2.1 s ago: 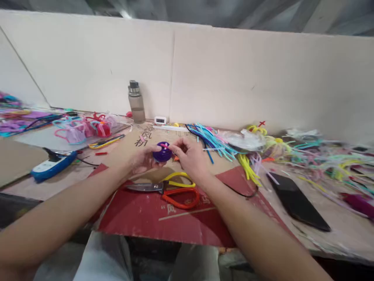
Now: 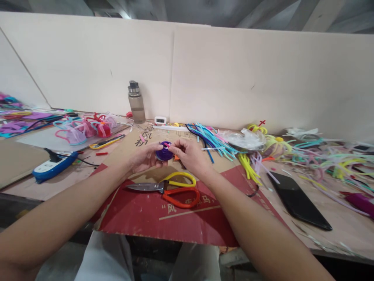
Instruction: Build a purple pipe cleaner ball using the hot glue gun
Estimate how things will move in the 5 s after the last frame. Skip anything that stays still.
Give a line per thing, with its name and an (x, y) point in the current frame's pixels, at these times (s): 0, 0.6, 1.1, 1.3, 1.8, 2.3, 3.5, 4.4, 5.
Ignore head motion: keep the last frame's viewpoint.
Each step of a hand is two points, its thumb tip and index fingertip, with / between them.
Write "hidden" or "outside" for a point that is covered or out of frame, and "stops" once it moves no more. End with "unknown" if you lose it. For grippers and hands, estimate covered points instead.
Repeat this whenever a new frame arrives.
purple pipe cleaner ball with pink cross: (164, 151) (164, 151) (164, 149) (162, 148) (169, 141) (191, 128) (202, 125) (187, 134) (179, 140)
left hand: (163, 147)/(169, 151) (164, 147)/(168, 149) (161, 143)/(167, 147) (158, 136)/(166, 145) (156, 137)/(157, 145) (144, 139)/(136, 144) (138, 139)/(131, 143) stops
right hand: (169, 147)/(172, 153) (168, 148)/(171, 152) (168, 147)/(171, 151) (168, 147)/(171, 151) (178, 137)/(180, 144) (199, 125)/(200, 134) (210, 125)/(212, 131) (194, 132)/(194, 139) (185, 138)/(186, 143)

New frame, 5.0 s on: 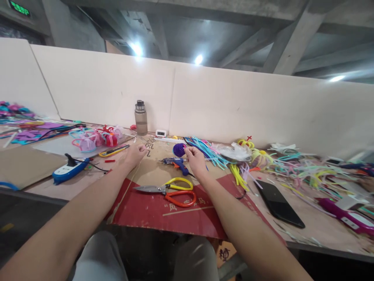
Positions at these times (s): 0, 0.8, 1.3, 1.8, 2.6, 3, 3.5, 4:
purple pipe cleaner ball with pink cross: (179, 150) (173, 154) (172, 154) (169, 156) (167, 156) stops
left hand: (146, 150)/(140, 153) (147, 151)/(140, 153) (156, 148)/(152, 151) (165, 154)/(168, 148) (170, 164)/(171, 153) (170, 164)/(169, 154) stops
right hand: (185, 148)/(186, 153) (179, 152)/(179, 157) (178, 151)/(179, 156) (174, 154)/(175, 159) (173, 153)/(175, 160) (172, 155)/(173, 161) stops

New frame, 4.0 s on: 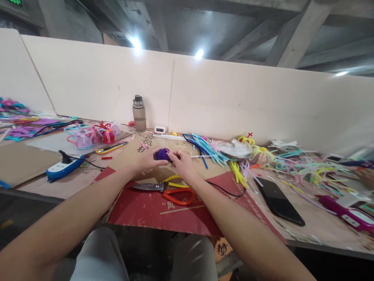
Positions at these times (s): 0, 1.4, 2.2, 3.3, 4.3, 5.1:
left hand: (169, 162)/(168, 153) (169, 157)/(170, 151) (167, 152)/(170, 149) (167, 156)/(173, 152) stops
right hand: (168, 153)/(170, 159) (170, 152)/(170, 157) (169, 155)/(166, 154) (168, 154)/(173, 152) (169, 154)/(171, 155) (170, 155)/(171, 158)

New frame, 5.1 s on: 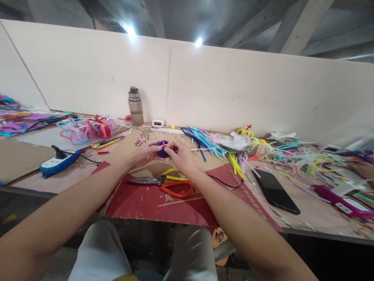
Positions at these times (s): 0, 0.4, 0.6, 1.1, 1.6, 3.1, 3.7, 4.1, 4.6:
purple pipe cleaner ball with pink cross: (162, 149) (162, 145) (158, 140) (154, 137) (147, 133) stops
blue hot glue gun: hidden (176, 155) (175, 155) (178, 146) (187, 127) (178, 133) stops
left hand: (164, 149)/(170, 144) (161, 145)/(166, 139) (157, 142)/(161, 133) (156, 140)/(157, 129) (149, 135)/(149, 125) (150, 137)/(151, 126) stops
right hand: (166, 148)/(168, 151) (175, 139)/(174, 143) (176, 150)/(179, 153) (181, 153)/(180, 149) (183, 136)/(186, 133) (176, 144)/(175, 137) stops

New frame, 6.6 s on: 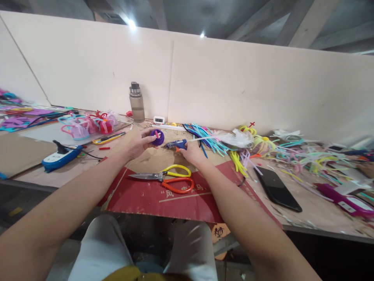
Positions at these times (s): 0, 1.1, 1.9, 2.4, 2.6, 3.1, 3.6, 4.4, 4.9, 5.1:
purple pipe cleaner ball with pink cross: (157, 137) (163, 146) (163, 144) stops
left hand: (157, 138)/(161, 131) (163, 145)/(167, 141) (163, 148)/(169, 137) (164, 148)/(170, 137) (164, 148)/(170, 137) (165, 145)/(166, 138) stops
right hand: (179, 149)/(182, 148) (167, 144)/(168, 143) stops

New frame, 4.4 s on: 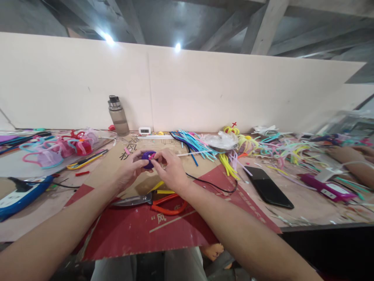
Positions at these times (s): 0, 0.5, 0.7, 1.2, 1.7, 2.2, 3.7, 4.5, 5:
purple pipe cleaner ball with pink cross: (148, 159) (148, 160) (148, 160) (148, 160) (147, 160) (144, 156) (138, 151) (131, 149) (132, 150)
blue hot glue gun: hidden hidden hidden hidden hidden (156, 162) hidden (167, 140) (163, 144)
left hand: (149, 161)/(153, 153) (150, 161)/(154, 153) (150, 161)/(155, 154) (149, 160)/(153, 154) (146, 160)/(151, 153) (142, 156)/(147, 149) (136, 150)/(139, 143) (129, 148)/(131, 141) (130, 148)/(133, 142)

